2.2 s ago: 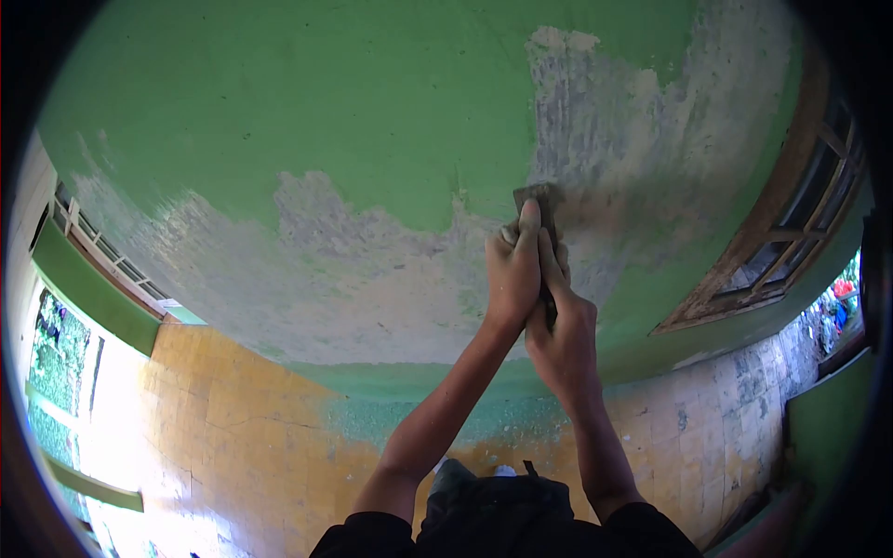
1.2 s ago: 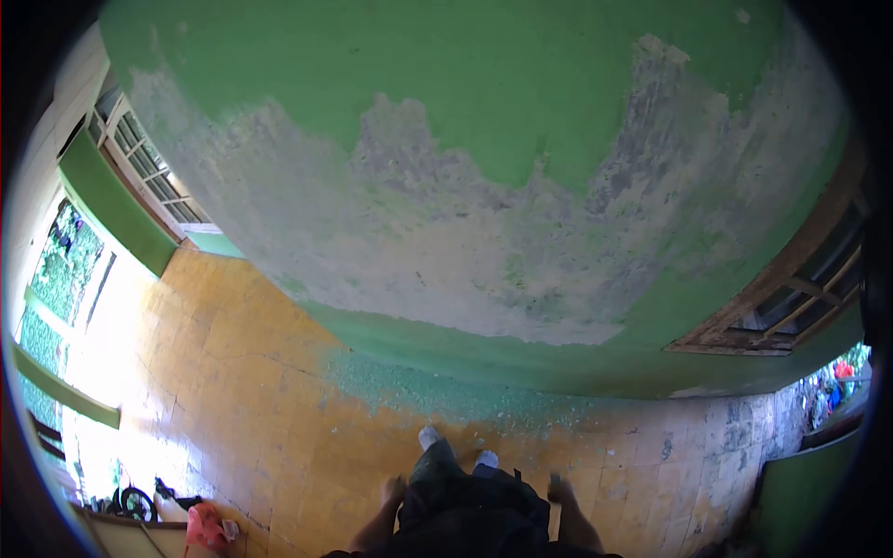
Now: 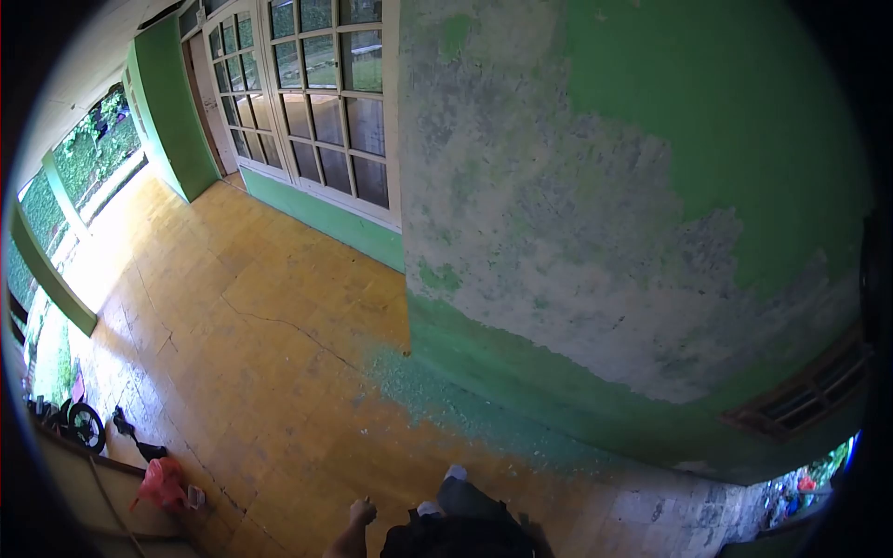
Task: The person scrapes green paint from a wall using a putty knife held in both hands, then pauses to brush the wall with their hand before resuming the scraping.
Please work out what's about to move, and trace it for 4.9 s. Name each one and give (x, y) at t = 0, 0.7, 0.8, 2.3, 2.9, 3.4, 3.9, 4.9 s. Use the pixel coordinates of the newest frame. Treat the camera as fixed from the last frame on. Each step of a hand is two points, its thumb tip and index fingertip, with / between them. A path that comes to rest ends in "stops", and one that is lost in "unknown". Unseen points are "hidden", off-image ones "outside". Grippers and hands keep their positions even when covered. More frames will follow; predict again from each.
metal putty knife with dark handle: hidden (453, 278) (456, 259) (550, 96) (540, 163) (547, 154) stops
small whitish roll of sandpaper: hidden (383, 358) (381, 337) (533, 70) (520, 136) (527, 130) (529, 130) (539, 131)
left hand: (373, 503)/(373, 511) (386, 354)/(395, 363) (384, 331)/(392, 340) (554, 66)/(537, 86) (544, 126)/(526, 146) (550, 120)/(532, 140) (552, 119)/(543, 144) (560, 118)/(550, 148)
right hand: (518, 518)/(524, 520) (450, 295)/(466, 267) (453, 278)/(471, 252) (537, 113)/(562, 89) (527, 185)/(555, 167) (536, 173)/(561, 149) stops

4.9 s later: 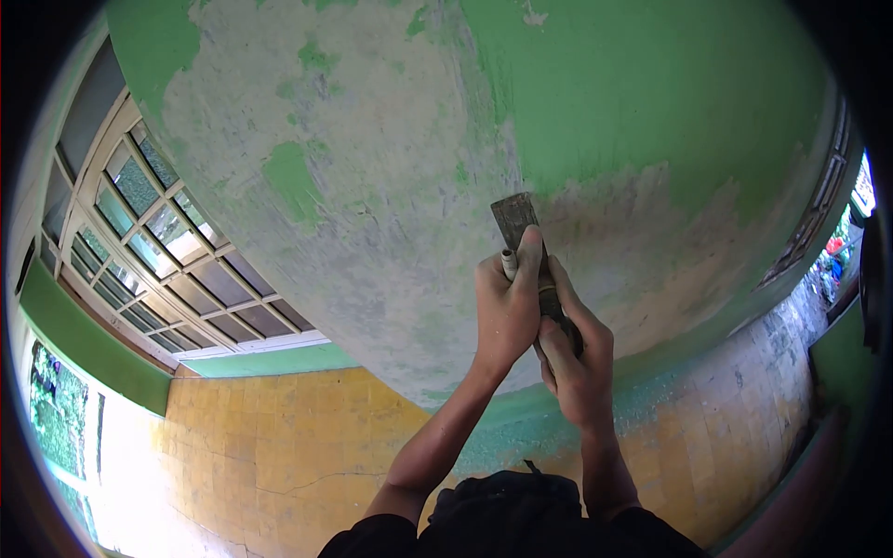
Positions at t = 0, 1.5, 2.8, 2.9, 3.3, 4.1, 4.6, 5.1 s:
metal putty knife with dark handle: (546, 286) (555, 264) (558, 285) (559, 283) (559, 286) (562, 296) (565, 286) (562, 287)
small whitish roll of sandpaper: (509, 262) (517, 238) (508, 248) (508, 241) (506, 247) (517, 259) (518, 250) (512, 251)
left hand: (530, 226)/(537, 278) (541, 207)/(544, 261) (535, 213)/(534, 255) (534, 211)/(532, 255) (533, 219)/(531, 261) (540, 224)/(534, 264) (541, 214)/(536, 253) (533, 217)/(530, 260)
right hand: (546, 327)/(548, 268) (558, 308)/(560, 244) (565, 322)/(565, 262) (565, 321)/(564, 260) (565, 325)/(565, 266) (566, 331)/(568, 273) (572, 318)/(571, 264) (568, 322)/(567, 267)

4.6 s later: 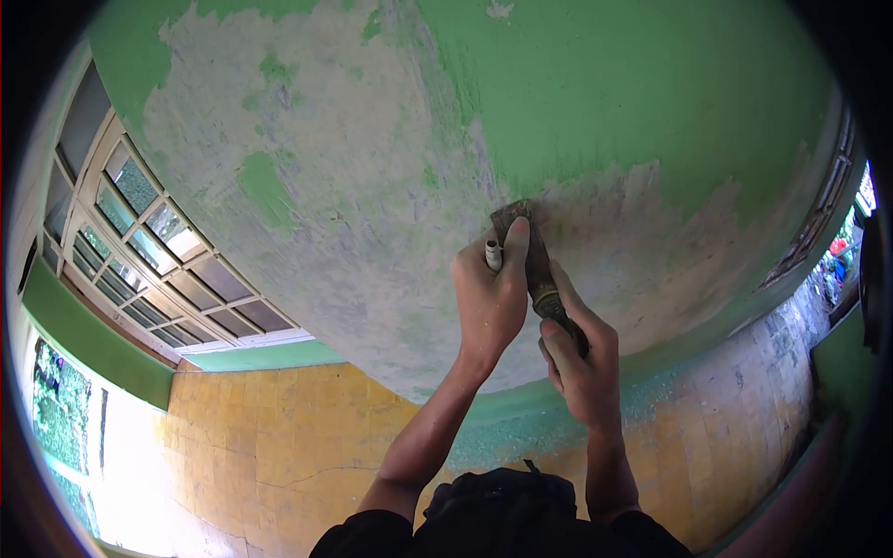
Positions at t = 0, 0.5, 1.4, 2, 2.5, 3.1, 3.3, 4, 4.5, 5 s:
small whitish roll of sandpaper: (494, 255) (488, 256) (491, 257) (488, 252) (485, 251) (482, 247) (480, 239) (488, 243) (487, 238) (486, 228)
left hand: (518, 218)/(513, 258) (510, 221)/(507, 265) (512, 218)/(509, 261) (511, 216)/(508, 255) (510, 218)/(509, 261) (508, 213)/(508, 253) (508, 208)/(506, 253) (506, 209)/(502, 254) (508, 203)/(507, 252) (506, 195)/(505, 248)
right hand: (549, 326)/(551, 269) (545, 331)/(547, 272) (548, 324)/(547, 267) (547, 325)/(546, 264) (546, 329)/(546, 270) (540, 326)/(544, 267) (535, 319)/(541, 258) (533, 291)/(528, 239) (539, 287)/(529, 234) (539, 277)/(526, 225)

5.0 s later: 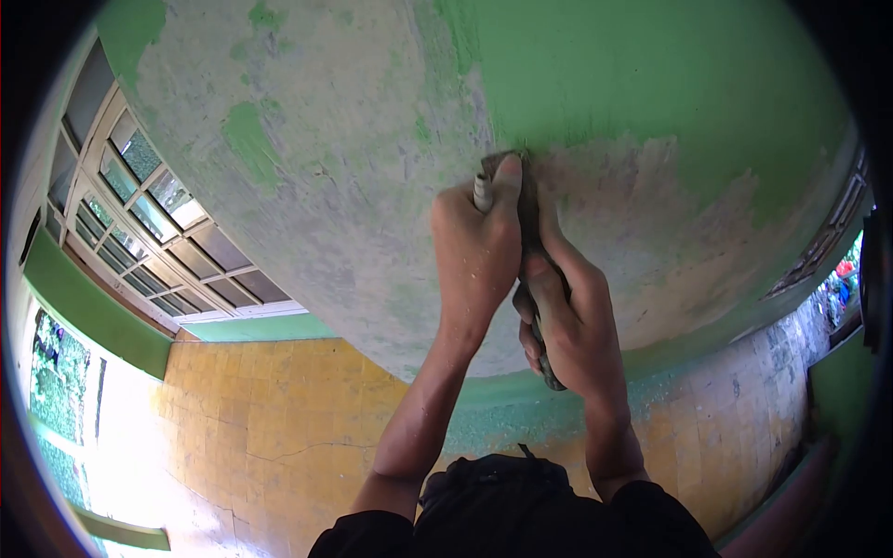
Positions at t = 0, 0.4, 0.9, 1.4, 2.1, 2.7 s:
metal putty knife with dark handle: (530, 255) (534, 264) (537, 265) (535, 310) (534, 396) (532, 423)
small whitish roll of sandpaper: (483, 193) (486, 194) (488, 194) (482, 266) (482, 386) (482, 421)
left hand: (507, 157)/(503, 216) (509, 162)/(504, 217) (513, 169)/(509, 220) (509, 252)/(503, 280) (441, 556)/(439, 555) (486, 418)/(490, 419)
right hand: (538, 249)/(527, 191) (539, 258)/(526, 206) (541, 265)/(515, 235) (538, 333)/(553, 271) (615, 517)/(610, 532) (529, 435)/(532, 412)

